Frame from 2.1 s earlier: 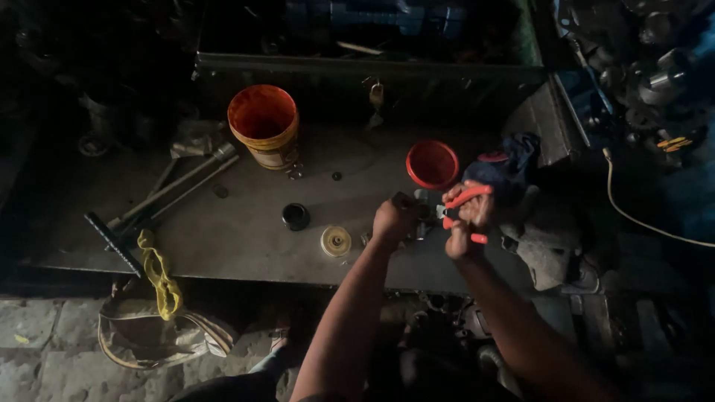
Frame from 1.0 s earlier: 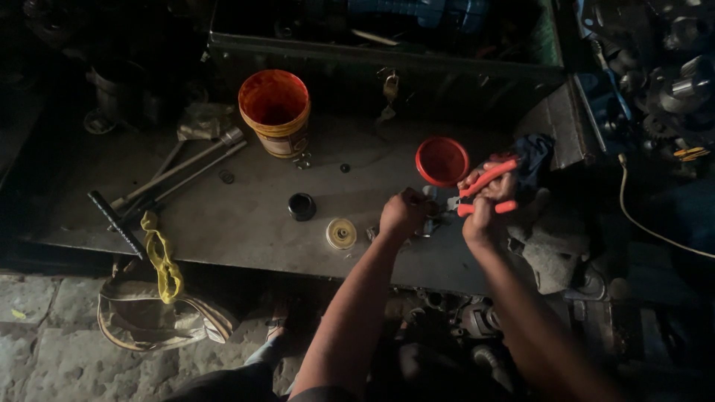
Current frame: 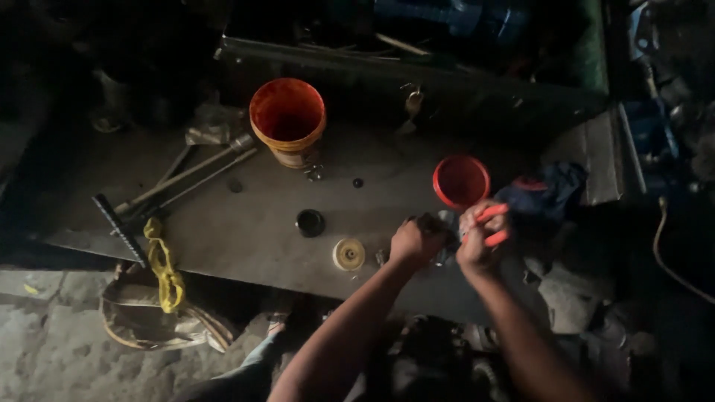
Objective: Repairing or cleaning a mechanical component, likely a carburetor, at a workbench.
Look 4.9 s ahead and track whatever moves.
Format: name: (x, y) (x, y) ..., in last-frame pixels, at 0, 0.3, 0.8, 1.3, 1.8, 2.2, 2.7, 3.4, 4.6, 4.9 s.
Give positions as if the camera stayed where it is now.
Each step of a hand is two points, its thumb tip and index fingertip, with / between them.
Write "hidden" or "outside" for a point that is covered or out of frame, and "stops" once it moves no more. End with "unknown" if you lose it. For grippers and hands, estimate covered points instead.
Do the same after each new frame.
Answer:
red-handled pliers: (483, 227) (493, 229) (505, 235) (500, 237) (500, 240) (511, 224) (497, 242) (489, 264) (500, 252) (499, 264)
metal cross-shaped joint assembly: (440, 239) (443, 239) (445, 243) (443, 244) (444, 242) (444, 243) (443, 246) (434, 273) (431, 257) (432, 265)
left hand: (443, 226)/(436, 223) (445, 231)/(436, 225) (447, 241)/(444, 231) (445, 233)/(438, 226) (443, 231)/(440, 228) (443, 232)/(440, 225) (448, 234)/(444, 233) (451, 265)/(439, 256) (440, 239)/(440, 233) (445, 249)/(443, 246)
right hand: (473, 220)/(479, 213) (491, 219)/(501, 212) (506, 229)/(533, 198) (502, 229)/(523, 199) (496, 233)/(520, 213) (513, 210)/(532, 195) (484, 236)/(504, 222) (486, 254)/(486, 251) (488, 253)/(504, 230) (485, 247)/(500, 245)

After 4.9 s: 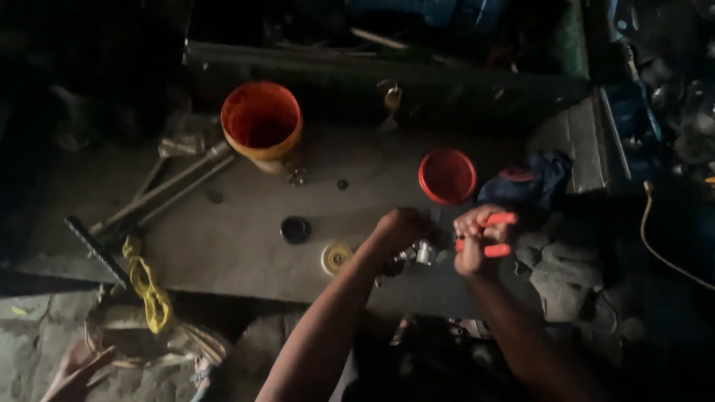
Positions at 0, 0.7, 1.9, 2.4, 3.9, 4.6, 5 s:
red-handled pliers: (481, 237) (437, 276) (476, 230) (500, 223) hidden hidden hidden
metal cross-shaped joint assembly: (418, 245) (419, 262) (423, 235) (426, 229) (417, 242) stops
left hand: (430, 227)/(428, 225) (428, 235)/(425, 229) (434, 230)/(425, 232) (435, 229)/(425, 228) (485, 259)/(499, 231) (479, 262)/(487, 227) (510, 226)/(536, 206)
right hand: (467, 222)/(481, 218) (467, 233)/(458, 214) (464, 224)/(476, 209) (499, 217)/(518, 196) (478, 266)/(476, 261) (450, 239)/(464, 233) (442, 222)/(460, 210)

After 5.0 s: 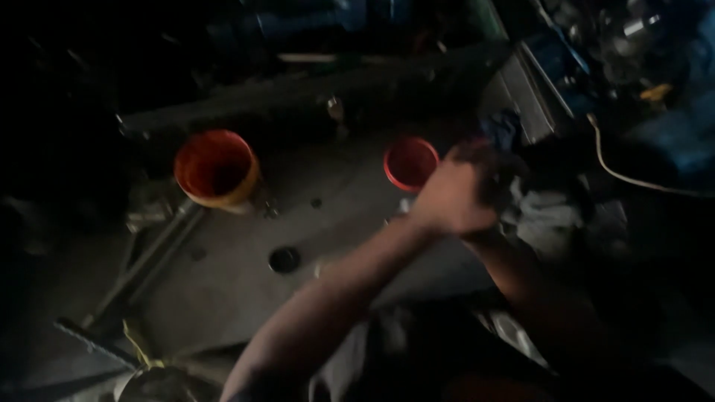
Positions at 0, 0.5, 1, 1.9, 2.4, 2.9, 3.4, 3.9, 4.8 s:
left hand: (503, 198)/(522, 171) (499, 201)/(515, 195) (481, 197)/(494, 193) (503, 245)/(511, 234) (518, 197)/(526, 188) (504, 207)/(509, 196) (489, 219)/(499, 207) (502, 210)/(505, 190) (494, 209)/(498, 200)
right hand: (431, 211)/(444, 193) (428, 189)/(419, 177) (414, 207)/(416, 182) (454, 215)/(441, 202) (445, 197)/(450, 167) (451, 232)/(447, 186) (448, 203)/(433, 190) (456, 223)/(451, 201) (436, 197)/(444, 174)

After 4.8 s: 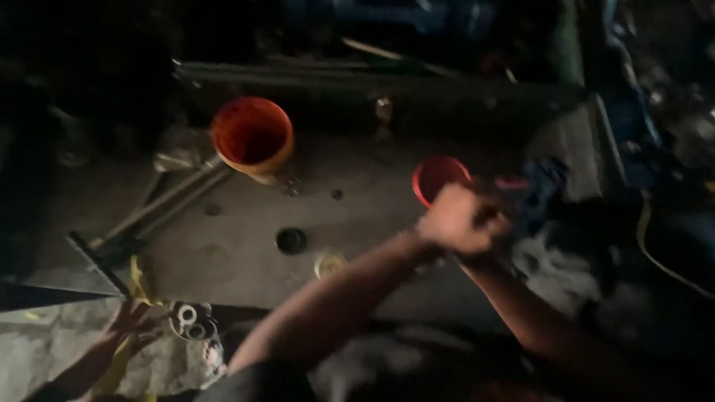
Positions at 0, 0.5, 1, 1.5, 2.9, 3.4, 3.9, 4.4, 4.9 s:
red-handled pliers: hidden hidden (474, 242) (463, 250) (509, 229) (495, 241) (476, 258) (494, 239) (509, 224)
left hand: (496, 223)/(503, 215) (513, 217)/(529, 185) (448, 187)/(461, 177) (453, 189)/(468, 182) (416, 191)/(430, 182) (426, 273)/(413, 239) (404, 225)/(404, 206) (498, 253)/(494, 213) (498, 250)/(485, 240)
right hand: (444, 199)/(460, 179) (461, 196)/(476, 169) (464, 224)/(472, 215) (452, 236)/(456, 234) (500, 228)/(515, 175) (506, 220)/(509, 210) (472, 254)/(477, 237) (449, 243)/(441, 216) (472, 232)/(463, 240)

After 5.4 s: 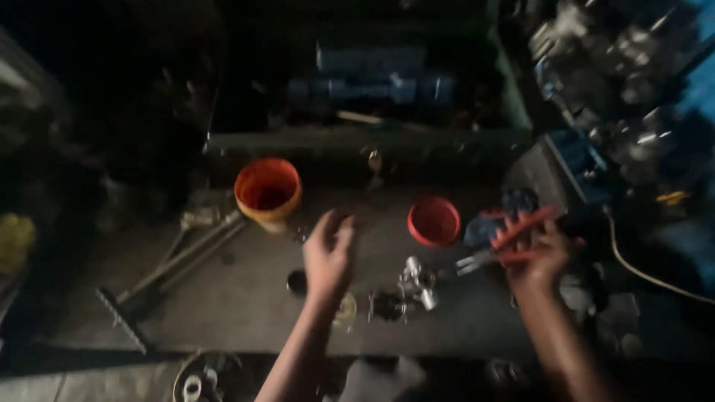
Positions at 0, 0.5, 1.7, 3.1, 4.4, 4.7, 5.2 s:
red-handled pliers: (508, 245) (485, 266) (495, 286) stops
long green-handled screwdriver: hidden hidden (229, 46) (478, 229) (452, 228) (444, 224) (457, 231)
metal hammer with welded bolt head: (377, 121) (377, 121) (404, 129) (683, 305) (618, 394) (601, 396) (598, 383)
left hand: (351, 223)/(354, 211) (354, 191)/(354, 183) (248, 62)/(255, 54) (500, 219)/(497, 218) (470, 189)/(434, 178) (463, 181)/(433, 187) (479, 196)/(436, 181)
right hand: (545, 234)/(544, 211) (505, 266)/(496, 261) (425, 131)/(426, 122) (647, 273)/(637, 282) (576, 373)/(574, 393) (561, 375)/(563, 395) (554, 364)/(573, 396)

